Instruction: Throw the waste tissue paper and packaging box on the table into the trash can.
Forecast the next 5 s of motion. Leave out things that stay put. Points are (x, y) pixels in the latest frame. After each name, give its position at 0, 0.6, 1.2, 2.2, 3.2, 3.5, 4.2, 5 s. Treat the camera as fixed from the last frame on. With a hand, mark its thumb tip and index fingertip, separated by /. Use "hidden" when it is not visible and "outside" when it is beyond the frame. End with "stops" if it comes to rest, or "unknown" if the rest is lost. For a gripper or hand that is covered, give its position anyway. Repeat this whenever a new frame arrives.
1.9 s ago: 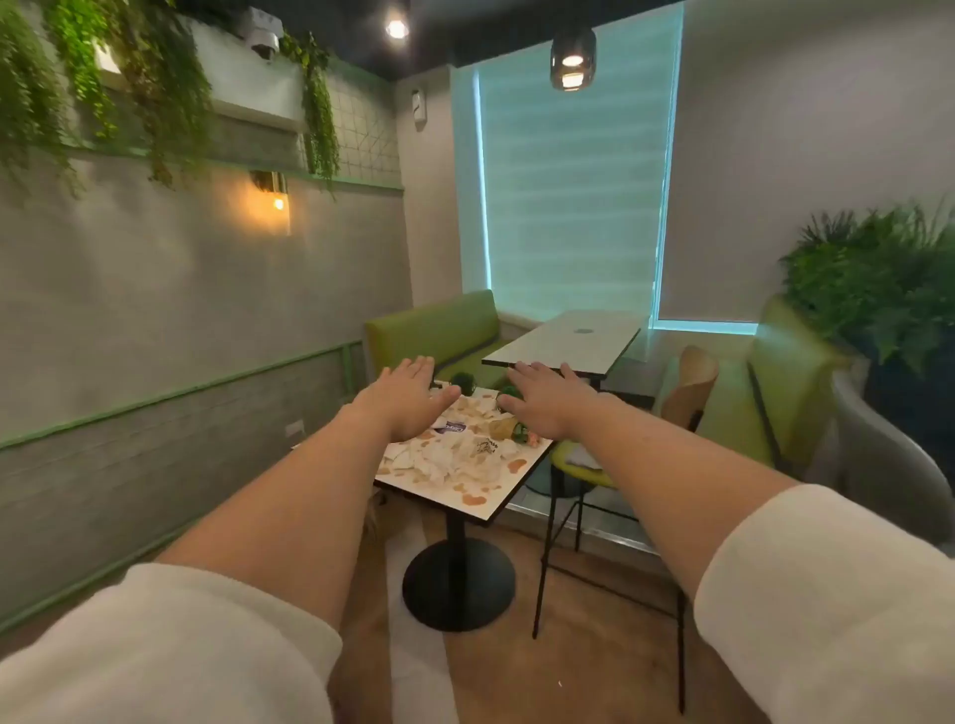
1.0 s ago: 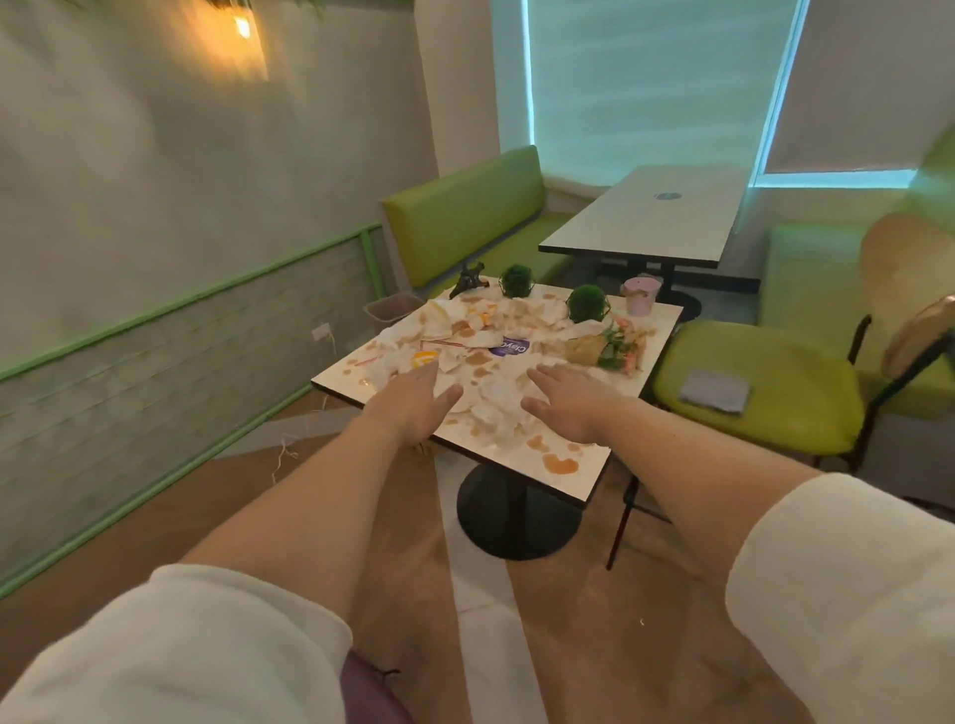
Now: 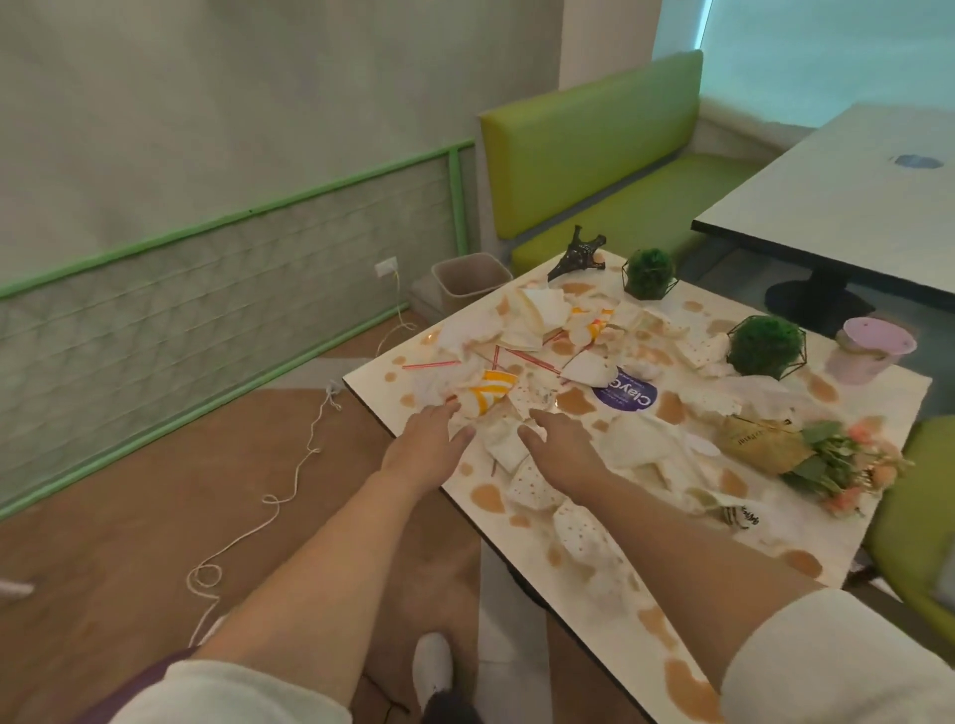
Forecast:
white paper cup piece: (546, 307) (546, 307) (546, 307) (540, 300) (468, 317) stops
crumpled tissue scrap: hidden hidden hidden hidden (519, 290) (519, 290) (524, 287) (475, 255)
left hand: (471, 423)/(456, 400) (425, 341)/(424, 330) (462, 307)/(464, 303) (506, 273)/(512, 270) (445, 289)/(436, 289) (443, 294)/(440, 297) (446, 292)/(435, 297) (484, 244)/(492, 266)
right hand: (522, 426)/(531, 411) (456, 338)/(470, 333) (508, 308)/(512, 309) (533, 290)/(544, 297) (486, 270)/(489, 269) (489, 270)/(489, 268) (521, 294)/(543, 282) (465, 257)/(479, 254)

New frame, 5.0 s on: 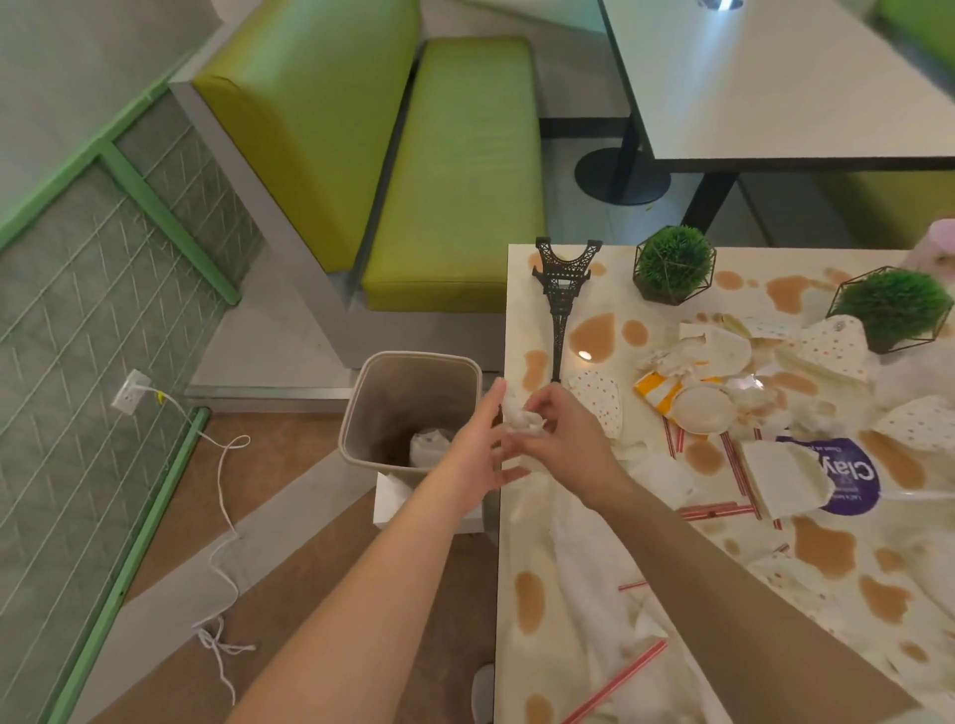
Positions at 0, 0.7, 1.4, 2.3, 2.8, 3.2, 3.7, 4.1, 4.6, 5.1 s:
crumpled tissue scrap: (522, 422) (426, 400) hidden hidden hidden hidden hidden hidden hidden hidden
dotted paper cup piece: (597, 400) (568, 393) (579, 384) (431, 451) hidden hidden hidden hidden hidden hidden
white paper wedge: (661, 481) (661, 481) (661, 481) (661, 481) (661, 481) (665, 467) (603, 413) (466, 410) (421, 464) hidden
large white tissue: (589, 552) (589, 552) (589, 552) (589, 552) (589, 552) (589, 552) (589, 552) (589, 552) (589, 552) (576, 525)
left hand: (507, 382)/(525, 403) (419, 380)/(420, 381) (474, 408)/(477, 399) (433, 442)/(410, 438) (580, 473)/(558, 462) (596, 484)/(577, 470) (596, 437)/(563, 423) (463, 431)/(443, 420) (469, 472)/(473, 480) (582, 538)/(561, 535)
right hand: (502, 435)/(524, 414) (552, 398)/(560, 374) (577, 387)/(594, 357) (550, 425)/(557, 412) (657, 464)/(634, 435) (663, 458)/(660, 451) (635, 417)/(643, 415) (557, 426)/(556, 414) (589, 474)/(586, 457) (603, 557)/(579, 498)

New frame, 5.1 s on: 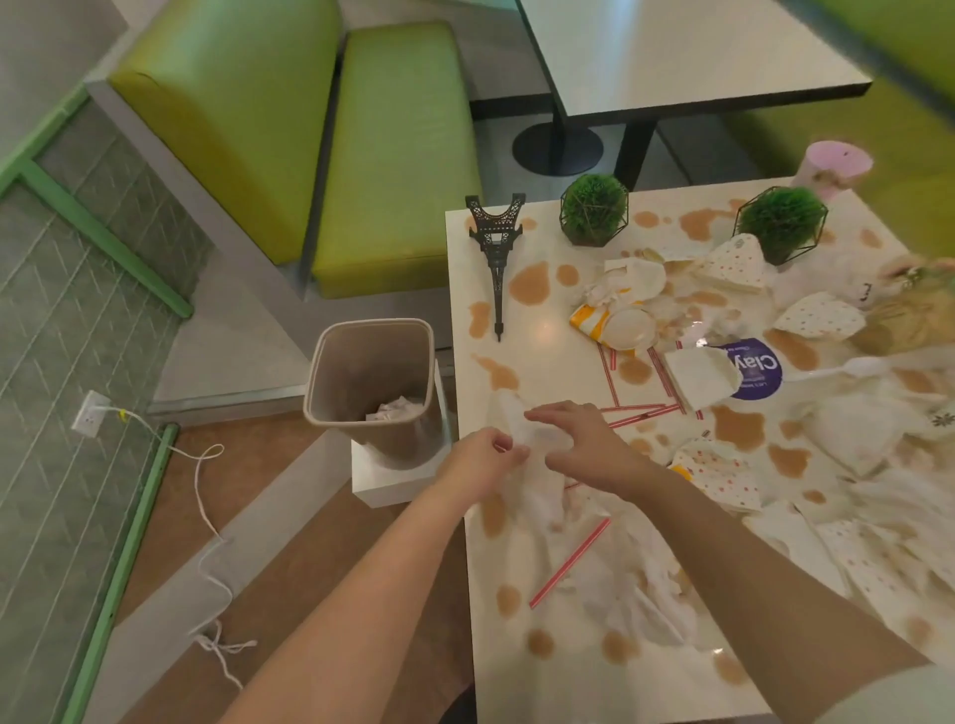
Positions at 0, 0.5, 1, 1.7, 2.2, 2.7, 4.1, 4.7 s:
large white tissue: (528, 440) (493, 391) (405, 373) (409, 396) (409, 396) hidden hidden hidden
small tissue wad: (673, 322) (673, 322) (673, 322) (673, 322) (673, 322) (664, 336) (394, 354) hidden
left hand: (529, 444)/(514, 448) (460, 376)/(462, 380) (393, 367)/(383, 370) (500, 348)/(497, 353) (612, 328)/(598, 326) (648, 338)/(620, 315) (352, 378)/(341, 369) (456, 394)/(456, 400)
right hand: (549, 456)/(525, 412) (523, 383)/(525, 376) (460, 371)/(444, 367) (569, 337)/(568, 340) (680, 315)/(666, 301) (673, 334)/(666, 331) (406, 341)/(398, 336) (509, 364)/(507, 374)

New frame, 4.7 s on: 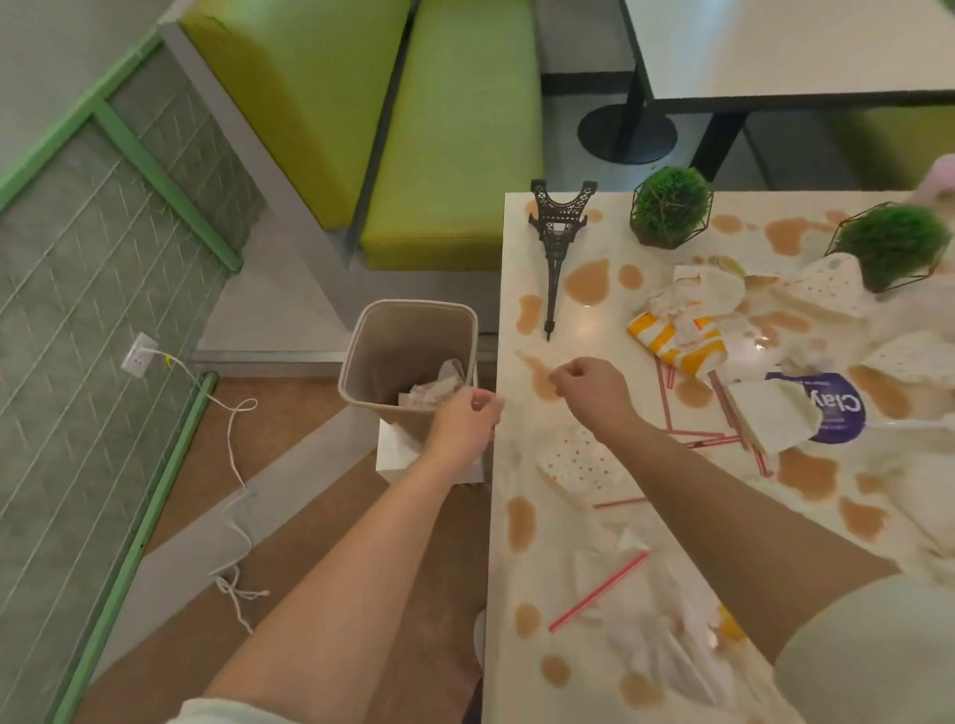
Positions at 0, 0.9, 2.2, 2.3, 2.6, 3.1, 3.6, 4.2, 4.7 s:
polka-dot paper wedge: (579, 460) (510, 402) hidden hidden hidden hidden hidden hidden hidden
red straw piece: (695, 433) (695, 433) (695, 433) (695, 433) (695, 433) (687, 432) (690, 434) (595, 358) (437, 346)
red striped straw piece: (713, 442) (713, 442) (713, 442) (713, 442) (713, 442) (701, 435) (703, 437) (608, 356) (477, 342)
left hand: (498, 394)/(496, 400) (491, 397)/(482, 383) (611, 387)/(605, 389) (634, 411)/(626, 409) (660, 442)/(637, 416) (635, 423)/(631, 417) (637, 422)/(638, 414) (590, 404)/(577, 400) (453, 386)/(442, 385)
right hand: (560, 370)/(555, 380) (571, 414)/(563, 395) (671, 380)/(670, 391) (695, 391)/(690, 401) (724, 416)/(709, 415) (721, 422)/(711, 420) (715, 436)/(719, 425) (616, 386)/(617, 387) (485, 364)/(482, 375)

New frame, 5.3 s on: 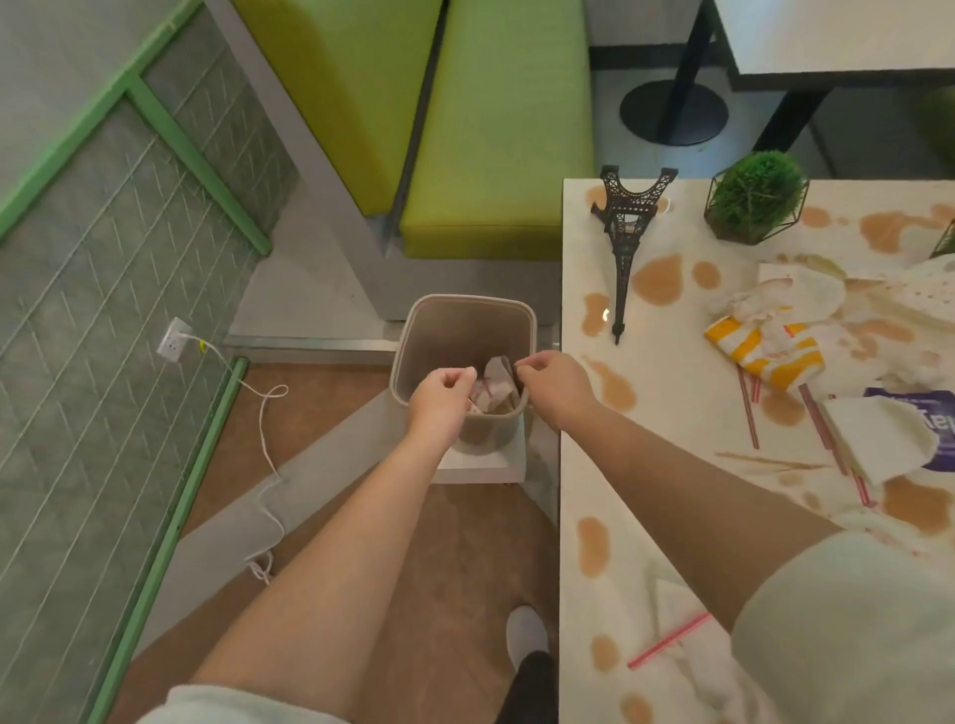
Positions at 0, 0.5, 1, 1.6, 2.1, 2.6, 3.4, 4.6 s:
thin red straw piece: (697, 522) (697, 522) (680, 510) (668, 499) (655, 494) (618, 432) hidden hidden
red striped straw piece: hidden hidden (709, 489) (692, 511) (677, 502) (637, 442) (496, 345) hidden
left hand: (469, 368)/(473, 376) (617, 432)/(611, 441) (687, 529)/(672, 514) (668, 508)/(660, 494) (665, 484)/(656, 474) (629, 415)/(627, 413) (455, 359)/(442, 343) (766, 319)/(744, 294)
right hand: (527, 364)/(516, 367) (681, 416)/(679, 429) (775, 515)/(759, 521) (748, 528)/(749, 528) (719, 509)/(728, 509) (671, 464)/(665, 460) (500, 342)/(502, 337) (838, 304)/(837, 305)

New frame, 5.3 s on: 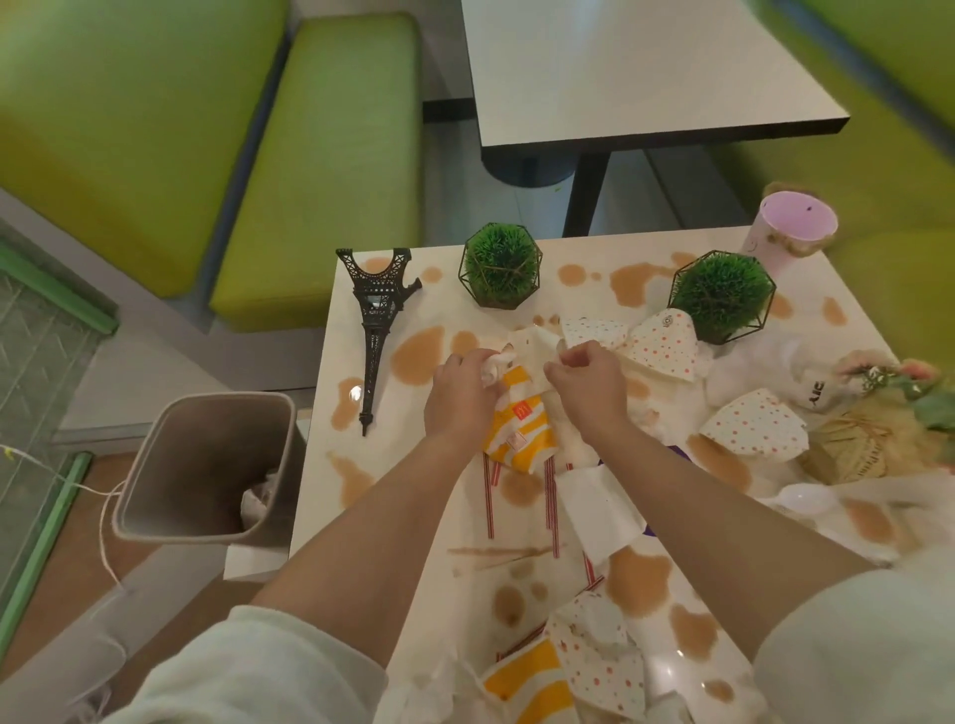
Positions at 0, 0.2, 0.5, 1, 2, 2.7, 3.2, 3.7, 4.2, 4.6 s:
crumpled white tissue: (500, 363) (468, 352) (366, 372) (164, 452) hidden hidden hidden hidden hidden hidden
white paper cup piece: (539, 352) (537, 344) (457, 354) (290, 428) (248, 482) (248, 482) (248, 482) (248, 482) hidden hidden
red straw piece: (488, 499) (488, 499) (488, 499) (488, 499) hidden (487, 513) (464, 468) (303, 431) (184, 477) hidden
flattened yellow striped cup: (519, 425) (519, 425) (519, 425) (519, 425) (519, 425) (500, 444) (498, 409) (392, 425) (234, 455) (194, 513)
left hand: (500, 378)/(493, 352) (466, 353)/(453, 352) (350, 381)/(352, 387) (169, 449)/(146, 443) (343, 446)/(346, 449) (487, 489)/(464, 500) (454, 494)/(435, 505) (302, 463)/(308, 471) (164, 477)/(174, 477) (161, 475)/(174, 474)
right hand: (551, 364)/(563, 362) (543, 355)/(552, 350) (469, 351)/(478, 343) (254, 435)/(270, 427) (426, 436)/(427, 436) (511, 455)/(539, 414) (513, 405)/(531, 405) (409, 419)/(431, 420) (255, 445)/(283, 439) (250, 472)/(260, 465)

